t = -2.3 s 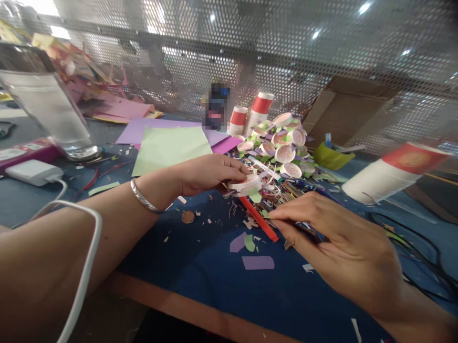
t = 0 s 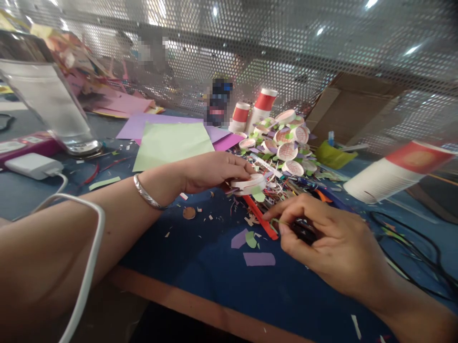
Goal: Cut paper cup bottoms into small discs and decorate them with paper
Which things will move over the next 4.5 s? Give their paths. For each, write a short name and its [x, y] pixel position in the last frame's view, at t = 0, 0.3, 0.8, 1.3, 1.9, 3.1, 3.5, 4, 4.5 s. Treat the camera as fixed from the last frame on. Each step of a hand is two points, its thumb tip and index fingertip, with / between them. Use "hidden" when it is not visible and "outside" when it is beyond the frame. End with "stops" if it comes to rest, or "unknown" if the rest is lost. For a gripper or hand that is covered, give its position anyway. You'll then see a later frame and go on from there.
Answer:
paper cup bottom disc with colored tabs: [248, 182] [250, 183] [246, 190] [250, 202] [247, 199] [250, 206] [249, 205] [249, 206] [251, 202]
small green paper tab: [268, 221] [270, 219] hidden hidden [284, 199] [270, 209] hidden hidden hidden
left hand: [252, 179]/[259, 183] [255, 179]/[260, 185] [257, 187]/[264, 197] [261, 200]/[271, 201] [258, 197]/[273, 201] [261, 202]/[265, 210] [260, 202]/[265, 209] [258, 204]/[267, 211] [262, 199]/[268, 208]
right hand: [281, 225]/[284, 234] [278, 224]/[281, 233] [287, 206]/[285, 211] [284, 206]/[280, 208] [287, 196]/[287, 203] [286, 225]/[272, 216] [284, 222]/[272, 214] [284, 225]/[270, 217] [282, 220]/[272, 210]

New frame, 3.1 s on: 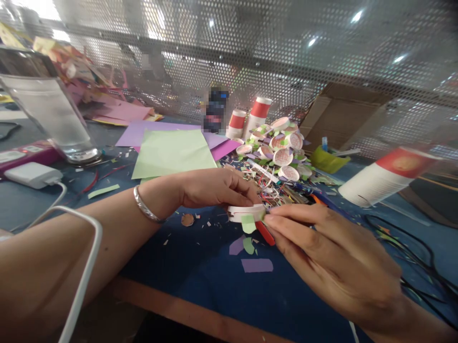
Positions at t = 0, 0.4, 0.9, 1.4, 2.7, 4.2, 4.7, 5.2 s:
paper cup bottom disc with colored tabs: [247, 212] [246, 212] [246, 212] [248, 209] [256, 200] [270, 201] [268, 200] [266, 199]
small green paper tab: [266, 215] hidden hidden hidden hidden [288, 199] hidden hidden
left hand: [257, 208]/[261, 216] [256, 209]/[262, 216] [254, 211]/[263, 218] [258, 205]/[264, 214] [257, 187]/[262, 191] [275, 196]/[283, 173] [270, 198]/[276, 174] [272, 197]/[275, 175]
right hand: [282, 231]/[267, 222] [280, 228]/[267, 220] [279, 231]/[266, 223] [278, 226]/[267, 216] [273, 230]/[260, 220] [287, 203]/[286, 209] [295, 198]/[293, 194] [296, 202]/[294, 207]

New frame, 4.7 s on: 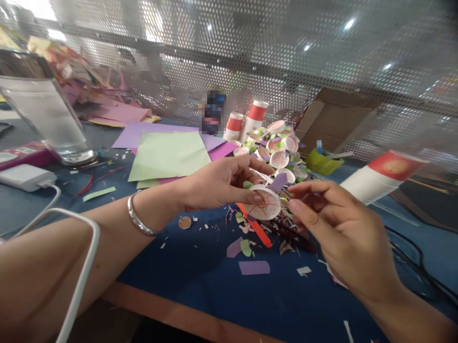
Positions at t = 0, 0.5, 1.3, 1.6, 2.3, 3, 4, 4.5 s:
paper cup bottom disc with colored tabs: [264, 203] [263, 201] [261, 183] [261, 188] [261, 180] [257, 177] [265, 193] [277, 185]
left hand: [266, 201]/[272, 177] [268, 199]/[272, 178] [259, 178]/[260, 170] [263, 185]/[263, 181] [261, 178]/[251, 174] [258, 176]/[264, 175] [277, 185]/[270, 192] [272, 192]/[259, 186]
right hand: [291, 201]/[289, 197] [291, 205]/[290, 209] [296, 200]/[289, 185] [288, 208]/[280, 186] [285, 212]/[279, 184] [287, 210]/[280, 205] [272, 211]/[271, 207] [288, 210]/[286, 206]

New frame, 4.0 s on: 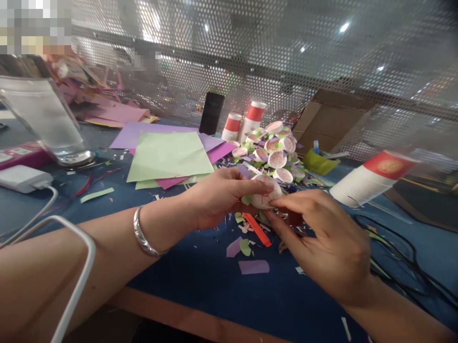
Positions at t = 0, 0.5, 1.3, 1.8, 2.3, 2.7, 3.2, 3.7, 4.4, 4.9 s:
paper cup bottom disc with colored tabs: [265, 192] [277, 185] [276, 187] [273, 191] [272, 192] [271, 192] [268, 180] [264, 177] [264, 178] [267, 178]
left hand: [276, 185]/[270, 192] [272, 191]/[259, 186] [272, 199]/[265, 191] [272, 196]/[266, 187] [272, 192]/[263, 185] [268, 192]/[259, 185] [265, 188]/[257, 174] [265, 185]/[256, 171] [261, 180]/[254, 174] [272, 188]/[260, 174]
right hand: [272, 210]/[271, 207] [288, 209]/[286, 206] [288, 194]/[286, 192] [286, 198]/[284, 195] [291, 194]/[285, 194] [294, 191]/[289, 191] [284, 199]/[284, 210] [287, 199]/[286, 210] [287, 196]/[285, 207] [287, 196]/[284, 205]

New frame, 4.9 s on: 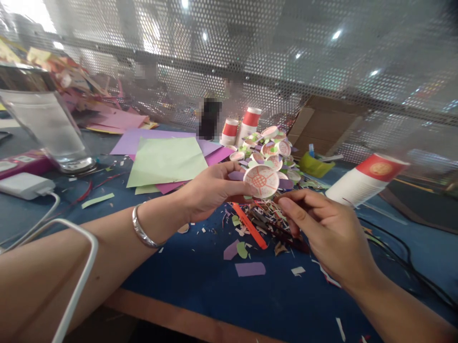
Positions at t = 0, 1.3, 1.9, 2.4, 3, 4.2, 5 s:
paper cup bottom disc with colored tabs: [261, 182] [267, 195] [266, 204] [263, 207] [258, 185] [260, 191] [259, 186]
left hand: [265, 192]/[254, 179] [265, 200]/[256, 193] [272, 221]/[263, 200] [272, 229]/[268, 210] [266, 200]/[257, 182] [273, 203]/[260, 190] [272, 182]/[262, 188]
right hand: [280, 199]/[278, 208] [280, 202]/[277, 204] [280, 201]/[280, 203] [277, 205]/[275, 204] [276, 201]/[275, 214] [269, 205]/[269, 219] [272, 206]/[264, 205]

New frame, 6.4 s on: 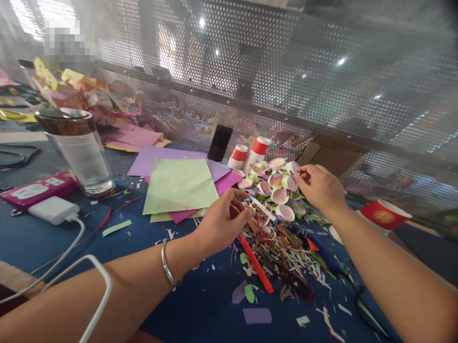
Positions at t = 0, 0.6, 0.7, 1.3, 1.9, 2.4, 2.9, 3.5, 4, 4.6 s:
red and white paper cup: [259, 150] [259, 150] [259, 150] [259, 150] [259, 150] [259, 150] [259, 150] [259, 150] [263, 145] [268, 138]
left hand: [255, 209]/[248, 201] [268, 272]/[264, 272] [264, 283]/[264, 285] [245, 218]/[247, 221] [208, 187]/[209, 190] [218, 211]/[217, 192] [219, 209]/[218, 196] [225, 200]/[228, 187] [227, 201]/[228, 188] [223, 200]/[226, 187]
right hand: [297, 176]/[296, 175] [283, 232]/[281, 232] [285, 239]/[283, 239] [294, 242]/[292, 241] [293, 238]/[299, 250] [298, 227]/[298, 240] [291, 233]/[292, 244] [272, 164]/[272, 166] unknown

